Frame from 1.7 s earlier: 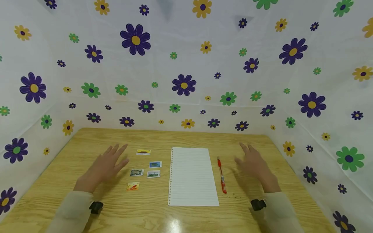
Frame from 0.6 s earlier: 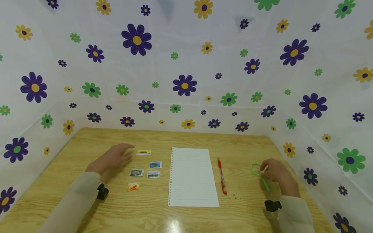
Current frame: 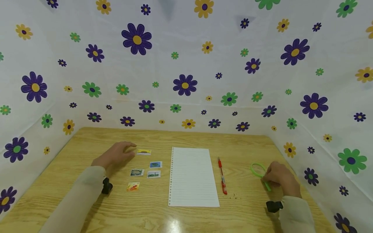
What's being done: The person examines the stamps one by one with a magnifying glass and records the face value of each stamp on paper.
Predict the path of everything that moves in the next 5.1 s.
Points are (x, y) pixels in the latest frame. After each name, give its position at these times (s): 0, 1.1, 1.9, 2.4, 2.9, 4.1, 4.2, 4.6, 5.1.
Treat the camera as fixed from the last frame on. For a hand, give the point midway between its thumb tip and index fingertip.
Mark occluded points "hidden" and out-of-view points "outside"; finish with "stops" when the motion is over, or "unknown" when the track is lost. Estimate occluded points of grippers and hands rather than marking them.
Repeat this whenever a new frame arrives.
green magnifying glass: (260, 172) (249, 166) (226, 156) (212, 152) (196, 149) (163, 148) (162, 148) (156, 150) (152, 151)
right hand: (263, 178) (257, 168) (234, 157) (220, 154) (205, 151) (173, 149) (172, 149) (166, 149) (163, 150)

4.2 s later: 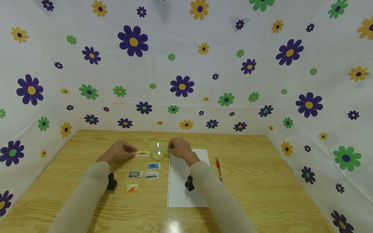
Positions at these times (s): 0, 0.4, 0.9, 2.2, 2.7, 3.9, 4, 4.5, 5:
green magnifying glass: (160, 149) (154, 151) (150, 152) (150, 153) (150, 153) (156, 152) (159, 151) (180, 146) (203, 147)
right hand: (169, 150) (164, 150) (161, 151) (160, 153) (160, 153) (166, 152) (169, 151) (190, 148) (212, 150)

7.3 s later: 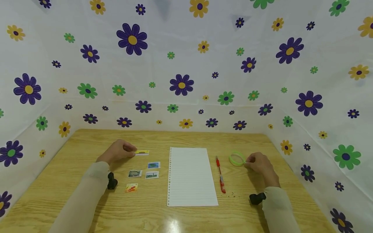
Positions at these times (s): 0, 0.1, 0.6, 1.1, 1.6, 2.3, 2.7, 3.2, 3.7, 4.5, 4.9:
red pen: (220, 174) (220, 174) (220, 174) (220, 174) (220, 174) (220, 174) (220, 174) (220, 174) (219, 175) (211, 166) (210, 157)
left hand: (139, 151) (139, 151) (139, 151) (139, 151) (139, 150) (164, 160) (173, 179) (172, 187) stops
right hand: (246, 163) (247, 163) (249, 164) (249, 164) (249, 162) (230, 156) (224, 159) (218, 162) (218, 164) (216, 161) (211, 158)

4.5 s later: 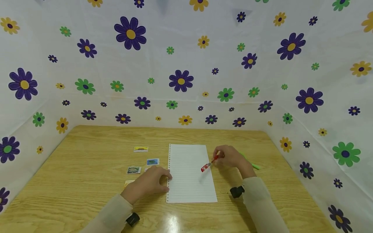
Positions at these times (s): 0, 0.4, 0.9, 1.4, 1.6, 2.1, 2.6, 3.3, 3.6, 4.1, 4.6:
red pen: (210, 163) (210, 154) (206, 146) (200, 141) (198, 142) (194, 142) (193, 145) stops
right hand: (215, 159) (210, 155) (204, 152) (195, 149) (192, 148) (187, 149) (182, 150) stops

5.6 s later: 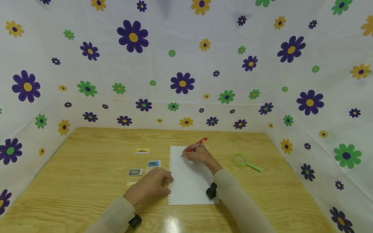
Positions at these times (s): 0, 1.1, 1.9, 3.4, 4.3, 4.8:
red pen: (194, 146) (195, 146) (195, 147) (202, 152) (217, 161) (220, 164)
right hand: (184, 153) (186, 153) (186, 153) (195, 149) (213, 153) (217, 153)

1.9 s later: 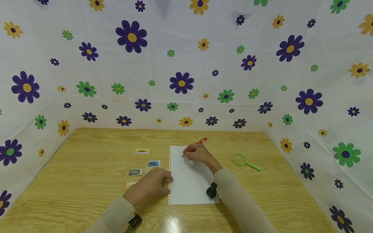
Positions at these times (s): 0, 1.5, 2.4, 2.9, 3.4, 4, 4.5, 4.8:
red pen: (195, 146) (201, 151) (217, 161) (220, 163) (223, 165) (227, 167) stops
right hand: (185, 153) (195, 149) (213, 152) (217, 152) (220, 154) (223, 156) stops

